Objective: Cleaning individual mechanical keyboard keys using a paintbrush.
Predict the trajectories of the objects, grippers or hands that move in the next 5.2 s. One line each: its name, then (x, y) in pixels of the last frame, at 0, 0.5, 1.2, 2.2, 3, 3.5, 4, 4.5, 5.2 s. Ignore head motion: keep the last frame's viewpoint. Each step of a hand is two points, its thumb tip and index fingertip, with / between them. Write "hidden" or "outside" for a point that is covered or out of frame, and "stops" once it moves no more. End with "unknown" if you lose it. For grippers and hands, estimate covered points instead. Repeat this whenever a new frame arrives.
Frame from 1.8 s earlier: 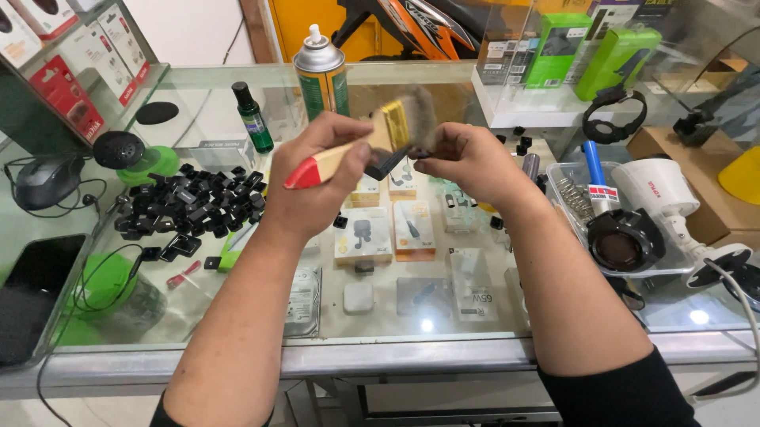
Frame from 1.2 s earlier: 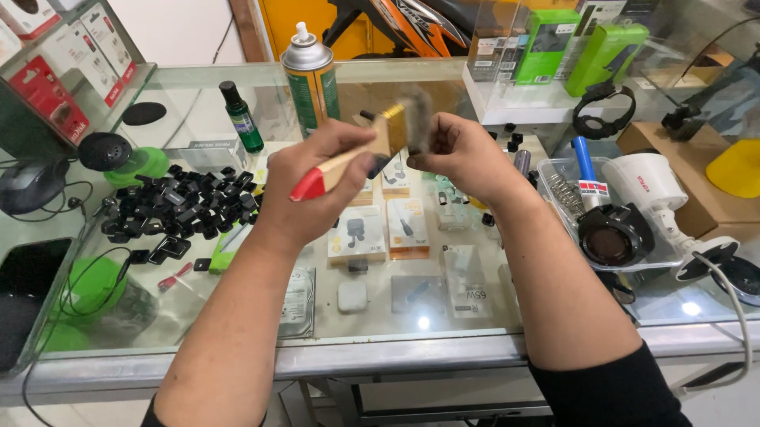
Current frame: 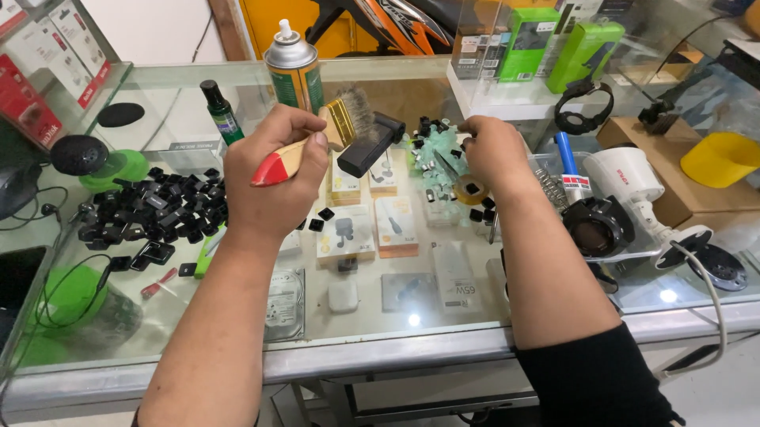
wooden paintbrush with red tip: (321, 138) (332, 144) (356, 151) (328, 130) (354, 137) (348, 140) (348, 147) (342, 144) (340, 135)
black keycap: hidden (456, 122) hidden (405, 146) (402, 148) (401, 149) (394, 154) (401, 148) (364, 196)
left hand: (314, 135)/(323, 130) (329, 141)/(337, 136) (345, 145)/(353, 137) (331, 126)/(336, 111) (349, 141)/(351, 126) (346, 144)/(353, 130) (353, 149)/(358, 140) (351, 149)/(360, 138) (339, 140)/(342, 127)
right hand: (471, 141)/(463, 130) (460, 127)/(458, 121) (412, 130)/(400, 131) (410, 149)/(396, 134) (411, 150)/(410, 102) (407, 152)/(399, 114) (407, 151)/(395, 127) (411, 143)/(392, 147) (363, 200)/(352, 191)

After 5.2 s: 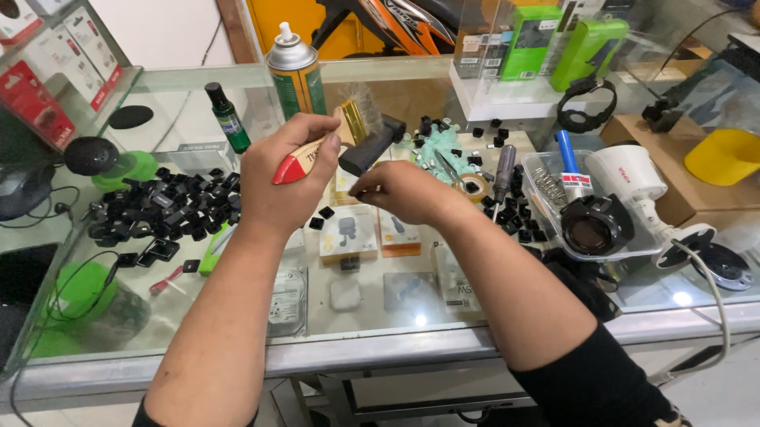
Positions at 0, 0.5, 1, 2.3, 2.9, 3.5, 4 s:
black keycap: (360, 195) (325, 233) stops
black keycap: hidden hidden (468, 156) (397, 153) (397, 153) (404, 137) (398, 140)
right hand: (362, 200)/(350, 190) (475, 151)/(467, 143) (477, 158)/(476, 155) (410, 138)/(395, 134) (407, 150)/(405, 140) (413, 140)/(406, 117) (404, 141)/(402, 104)

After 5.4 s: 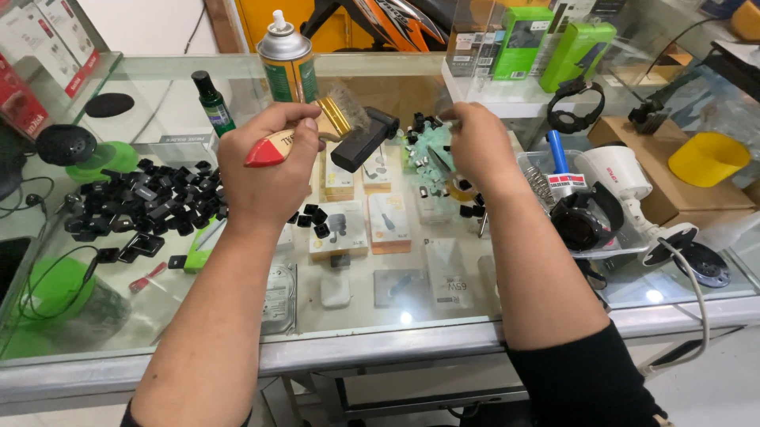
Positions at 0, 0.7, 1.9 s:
wooden paintbrush with red tip: (312, 126) (319, 133) (337, 131)
black keycap: hidden (450, 127) (400, 141)
left hand: (302, 125)/(318, 113) (314, 131)/(327, 117) (343, 137)/(348, 124)
right hand: (453, 129)/(437, 121) (450, 132)/(449, 125) (408, 140)/(398, 136)

